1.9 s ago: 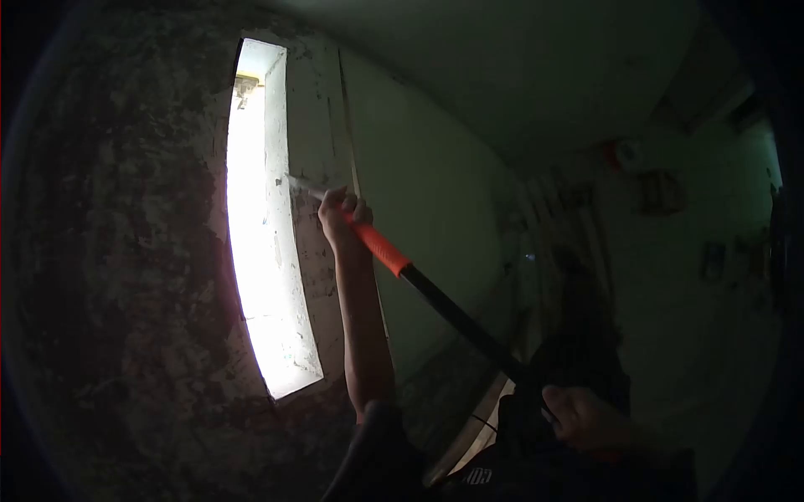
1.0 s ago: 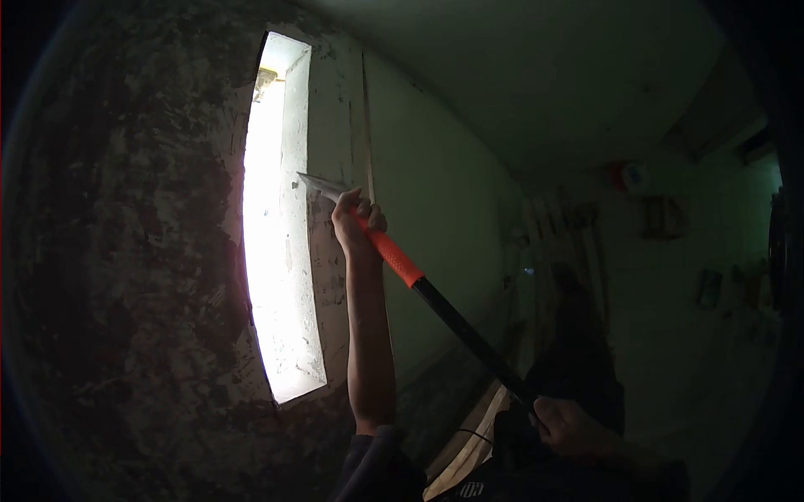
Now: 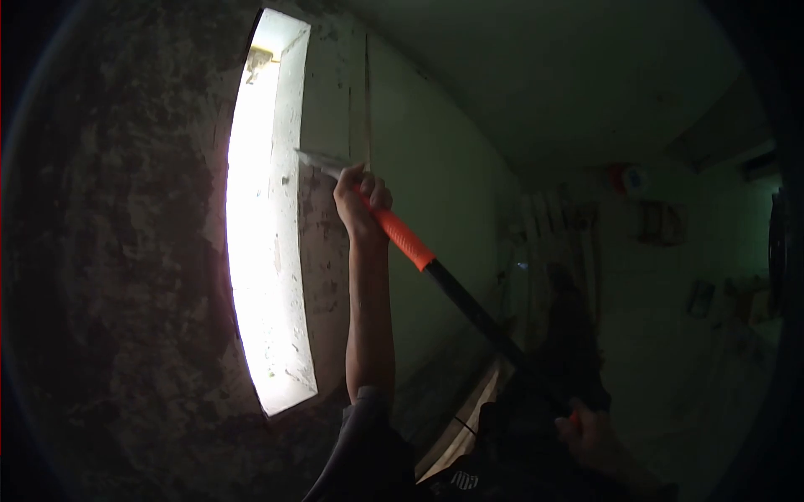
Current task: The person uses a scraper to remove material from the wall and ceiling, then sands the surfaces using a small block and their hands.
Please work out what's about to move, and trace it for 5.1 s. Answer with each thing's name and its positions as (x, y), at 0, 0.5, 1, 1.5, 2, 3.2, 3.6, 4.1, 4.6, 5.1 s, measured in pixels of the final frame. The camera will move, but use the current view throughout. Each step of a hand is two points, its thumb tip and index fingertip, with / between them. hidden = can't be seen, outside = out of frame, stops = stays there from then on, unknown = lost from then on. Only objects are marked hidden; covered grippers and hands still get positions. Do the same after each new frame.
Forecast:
long orange and black scraper: (440, 274) (439, 318) (435, 260) (436, 236) (447, 287) (442, 320) (446, 348) (456, 317) (436, 291) (437, 252)
left hand: (357, 165)/(356, 185) (354, 190)/(355, 199) (364, 151)/(362, 165) (371, 135)/(368, 150) (368, 175)/(367, 188) (368, 203)/(372, 213) (366, 207)/(370, 220) (361, 160)/(363, 175) (366, 186)/(365, 209) (368, 155)/(369, 168)
right hand: (557, 426)/(569, 410) (554, 463)/(564, 445) (545, 432)/(556, 419) (550, 425)/(569, 401) (568, 461)/(581, 443) (547, 497)/(569, 467) outside/(561, 480) (550, 478)/(557, 463) (533, 405)/(551, 399) (538, 374)/(552, 375)

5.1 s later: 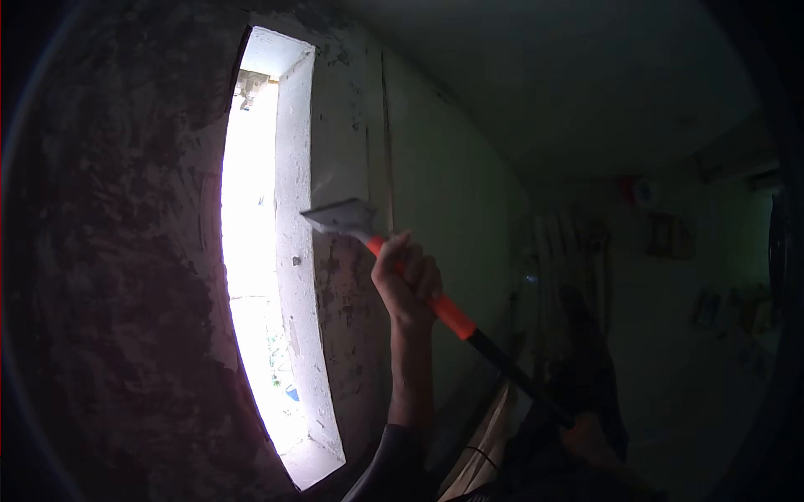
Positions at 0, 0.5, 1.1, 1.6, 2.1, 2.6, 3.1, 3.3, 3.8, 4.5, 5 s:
long orange and black scraper: (472, 335) (489, 337) (512, 324) (494, 314) (539, 305) (586, 359) (582, 369) (590, 387) (584, 381) (649, 443) (620, 445)
left hand: (400, 237)/(402, 255) (421, 244)/(422, 263) (436, 244)/(435, 258) (416, 227)/(416, 246) (477, 240)/(478, 251) (555, 315)/(550, 317) (542, 345)/(541, 345) (557, 374)/(556, 374) (554, 402)/(551, 397) (525, 412)/(523, 407) (513, 430)/(512, 424)
right hand: (558, 433)/(570, 432) (576, 417)/(582, 419) (601, 394)/(605, 394) (571, 382)/(576, 381) (606, 367)/(616, 368) (631, 396)/(636, 395) (614, 397)/(620, 396) (618, 393)/(621, 392) (623, 410)/(626, 409) (629, 456)/(624, 460) (610, 466)/(607, 469)

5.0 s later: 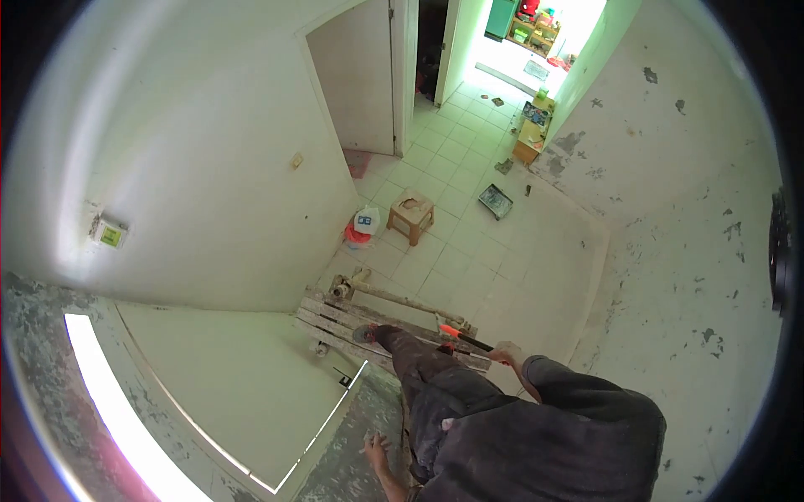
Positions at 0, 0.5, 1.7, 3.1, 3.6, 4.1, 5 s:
long orange and black scraper: (472, 341) (442, 340) (292, 326) (176, 327) (140, 401) (140, 420) (142, 421)
left hand: (377, 435)/(378, 434) (388, 461)/(387, 460) (297, 474)/(287, 486) (327, 452)/(324, 450) (353, 456)/(353, 458) (432, 431)/(439, 425) (377, 439)/(388, 441)
right hand: (491, 356)/(499, 358) (462, 347)/(470, 349) (343, 308)/(352, 298) (209, 288)/(218, 268) (105, 340)/(96, 318) (97, 372)/(90, 371) (107, 378)/(100, 375)

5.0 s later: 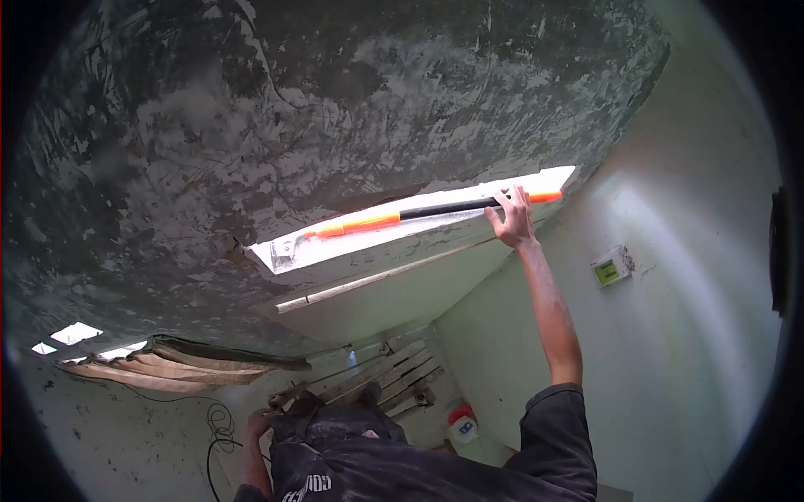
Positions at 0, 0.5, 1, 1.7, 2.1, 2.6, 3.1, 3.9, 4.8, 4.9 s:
small sanding block: (318, 443) (318, 443) (318, 443) (318, 443) (313, 463) (265, 438) (236, 401) (275, 396) (502, 243) (536, 220)
left hand: (279, 415)/(271, 412) (274, 414)/(270, 411) (262, 394)/(259, 390) (258, 395)/(259, 385) (242, 392)/(245, 379) (229, 384)/(244, 375) (233, 398)/(237, 401) (264, 397)/(270, 399) (336, 321)/(346, 305) (295, 316)/(301, 300)
right hand: (487, 212)/(496, 196) (461, 236)/(468, 210) (325, 434)/(319, 434) (334, 463)/(319, 455) (312, 453)/(311, 446) (279, 425)/(283, 425) (240, 394)/(243, 388) (280, 394)/(287, 393) (509, 244)/(507, 243) (540, 222)/(540, 219)

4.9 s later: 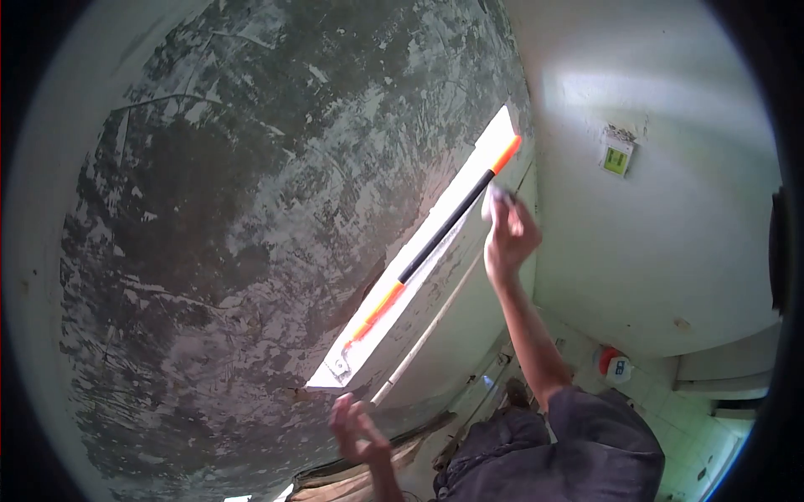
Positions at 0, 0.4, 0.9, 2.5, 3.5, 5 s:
small sanding block: (492, 202) (407, 236) (468, 139) (423, 199) (454, 136) (457, 140)
left hand: (361, 415)/(356, 404) (222, 459)/(207, 446) (180, 423)/(152, 405) (171, 344)/(134, 301) (165, 347)/(131, 310) unknown
right hand: (496, 202)/(495, 199) (417, 234)/(412, 230) (459, 168)/(455, 162) (438, 212)/(423, 206) (449, 165)/(447, 144) (450, 180)/(440, 165)

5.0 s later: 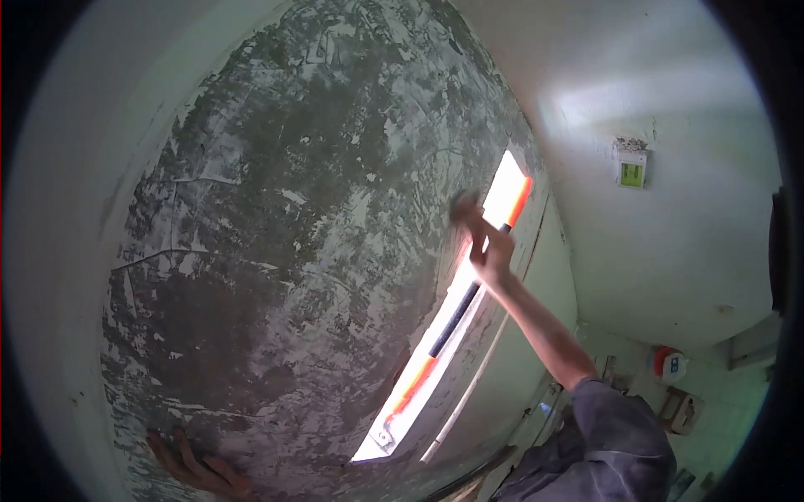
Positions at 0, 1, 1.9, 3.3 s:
small sanding block: (462, 208) (467, 209) (494, 166) hidden
right hand: (462, 253)/(449, 241) (480, 224)/(472, 227) (500, 186)/(498, 183) unknown

